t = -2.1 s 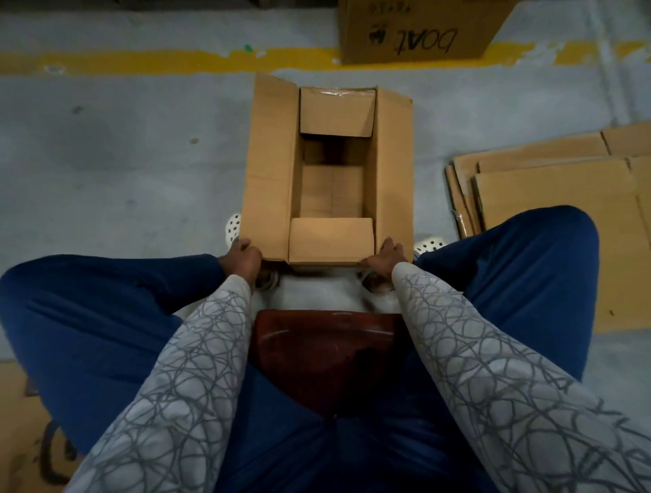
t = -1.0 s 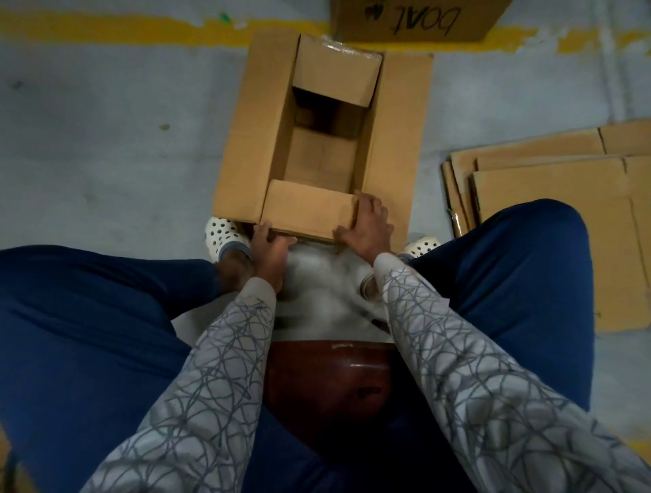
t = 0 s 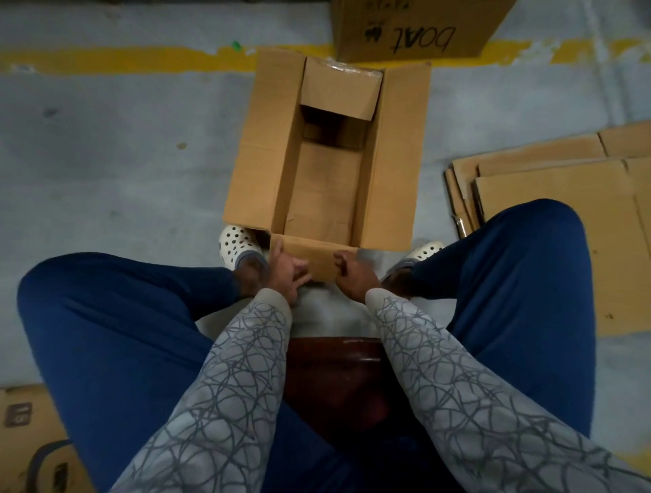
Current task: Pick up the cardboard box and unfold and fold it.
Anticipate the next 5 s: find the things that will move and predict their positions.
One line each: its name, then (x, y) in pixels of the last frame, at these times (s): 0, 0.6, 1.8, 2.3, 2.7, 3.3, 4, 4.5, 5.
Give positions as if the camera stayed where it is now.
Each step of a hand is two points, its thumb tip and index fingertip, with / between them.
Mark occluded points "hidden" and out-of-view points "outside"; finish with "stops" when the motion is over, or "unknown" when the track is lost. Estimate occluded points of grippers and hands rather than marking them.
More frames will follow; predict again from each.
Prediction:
brown boAt cardboard box: (330, 163) (328, 157) (332, 158) (332, 153) (341, 155) (374, 145) (387, 156) (375, 159) (316, 153)
left hand: (297, 259)/(285, 243) (298, 233)/(298, 238) (332, 101)/(336, 112) (318, 75)/(299, 65) (303, 154)/(292, 157) (358, 140)/(350, 150) (310, 251)/(304, 247) (294, 228)/(292, 236) (284, 193)/(263, 174)
right hand: (337, 283)/(337, 255) (335, 268)/(345, 241) (359, 104)/(352, 111) (353, 76)/(360, 66) (330, 117)/(345, 113) (333, 190)/(347, 185) (371, 221)/(382, 219) (376, 214)/(388, 212) (378, 211)/(372, 214)

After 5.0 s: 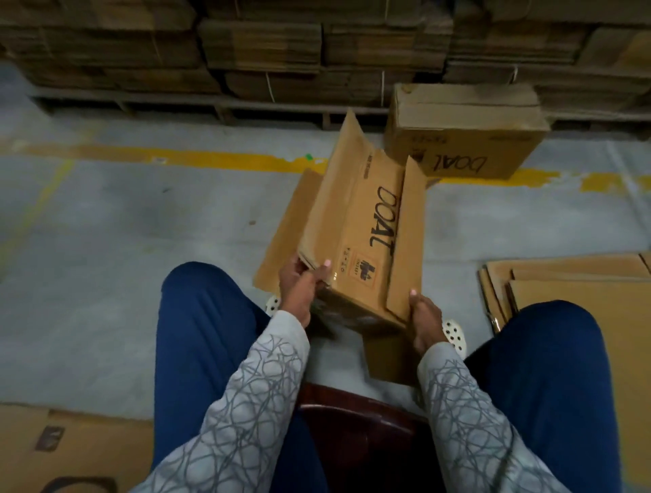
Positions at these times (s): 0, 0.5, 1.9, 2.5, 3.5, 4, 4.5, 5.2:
brown boAt cardboard box: (361, 239) (373, 260) (374, 270) (374, 275) (387, 261) (390, 250) (386, 261) (417, 275)
left hand: (332, 266)/(318, 250) (350, 307)/(342, 284) (367, 340)/(363, 330) (362, 362)/(333, 335) (394, 265)/(383, 252) (375, 191)/(377, 164) (341, 249)/(336, 212) (372, 275)/(386, 242)
right hand: (409, 294)/(404, 296) (383, 316)/(409, 313) (432, 321)/(433, 316) (434, 343)/(430, 319) (388, 331)/(439, 310) (390, 325)/(435, 306) (405, 316)/(433, 292) (446, 324)/(457, 292)

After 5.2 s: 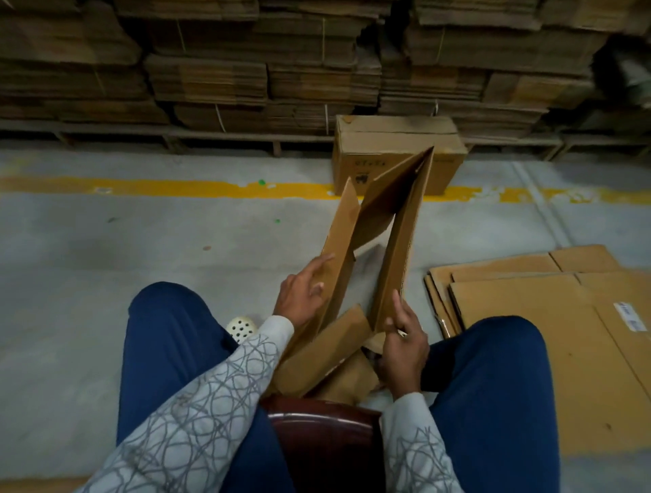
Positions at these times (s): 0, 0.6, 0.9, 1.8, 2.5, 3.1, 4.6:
brown boAt cardboard box: (361, 280) (393, 275) (419, 298) (378, 296) (335, 261) (337, 276) (563, 318)
left hand: (322, 284)/(332, 252) (359, 308)/(368, 294) (365, 351)/(362, 339) (304, 307)/(301, 302) (314, 293)/(311, 286) (338, 313)/(335, 306) (623, 353)/(606, 343)
right hand: (390, 322)/(396, 292) (354, 296)/(375, 290) (354, 324)/(375, 334) (403, 301)/(396, 299) (348, 327)/(346, 301) (349, 317)/(345, 318) (645, 379)/(650, 369)

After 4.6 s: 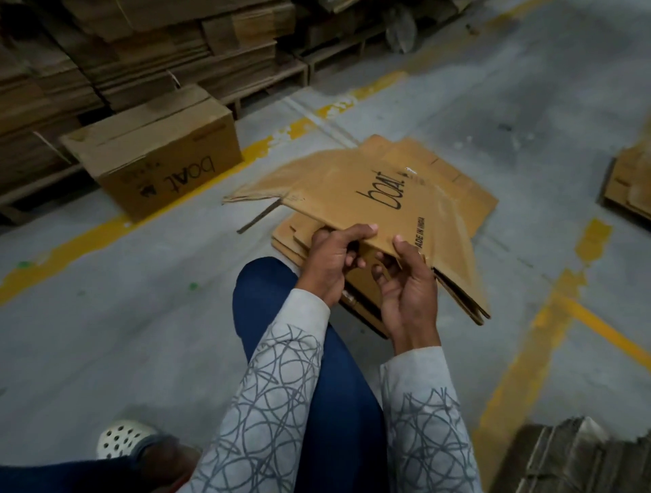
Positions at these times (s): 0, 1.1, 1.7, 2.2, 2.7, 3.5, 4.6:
brown boAt cardboard box: (371, 208) (387, 228) stops
left hand: (374, 231)/(368, 228) (369, 235)/(364, 229) (212, 226)/(209, 211) (125, 337)/(120, 328) (100, 341)/(98, 335) (86, 225)/(75, 219) (111, 179)/(108, 180)
right hand: (391, 242)/(394, 229) (369, 264)/(360, 267) (240, 212)/(236, 198) (169, 266)/(164, 264) (136, 306)/(127, 304) (104, 211)/(100, 200) (140, 178)/(138, 174)

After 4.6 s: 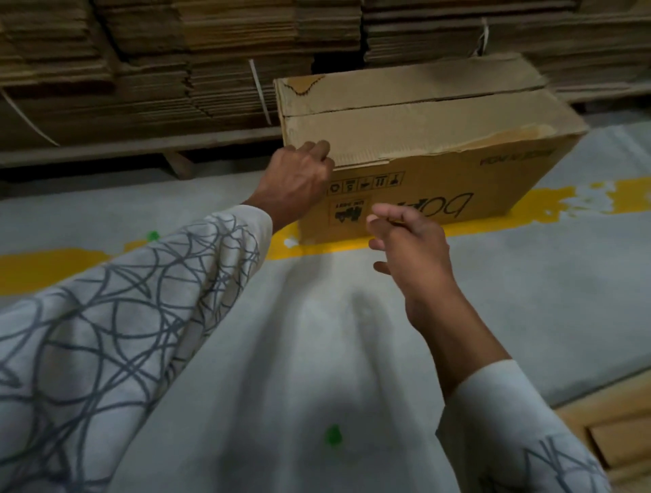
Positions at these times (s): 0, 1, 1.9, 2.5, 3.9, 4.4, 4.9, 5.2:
boAt cardboard box with worn ribbed flaps: (422, 147) (388, 266) (345, 395) outside outside outside outside outside
left hand: (310, 182)/(304, 182) (363, 459)/(339, 458) (127, 460)/(86, 399) outside outside outside outside outside
right hand: (372, 218)/(372, 206) (411, 406)/(356, 432) outside outside outside outside unknown

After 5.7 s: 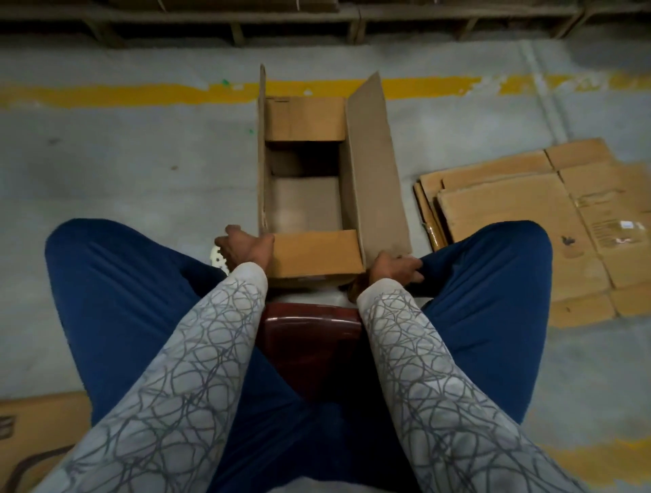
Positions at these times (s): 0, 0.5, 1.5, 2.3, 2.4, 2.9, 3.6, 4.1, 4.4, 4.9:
boAt cardboard box with worn ribbed flaps: (315, 188) (306, 189) (303, 181) (301, 152) (303, 151) (303, 156) (302, 163) (303, 165) (302, 171) (297, 166)
left hand: (267, 236)/(240, 231) (257, 275)/(233, 250) (287, 264)/(265, 249) (307, 210)/(290, 192) (305, 210)/(288, 197) (291, 233)/(285, 244) (324, 260)/(299, 257) (303, 190)/(303, 193) (313, 169)/(315, 171) (309, 111)/(307, 121)
right hand: (385, 261)/(400, 258) (351, 263)/(369, 254) (323, 260)/(345, 241) (325, 236)/(332, 227) (321, 233)/(328, 224) (318, 224)/(319, 220) (347, 242)/(345, 237) (329, 211)/(348, 200) (328, 214)/(358, 196) (320, 205)/(358, 189)

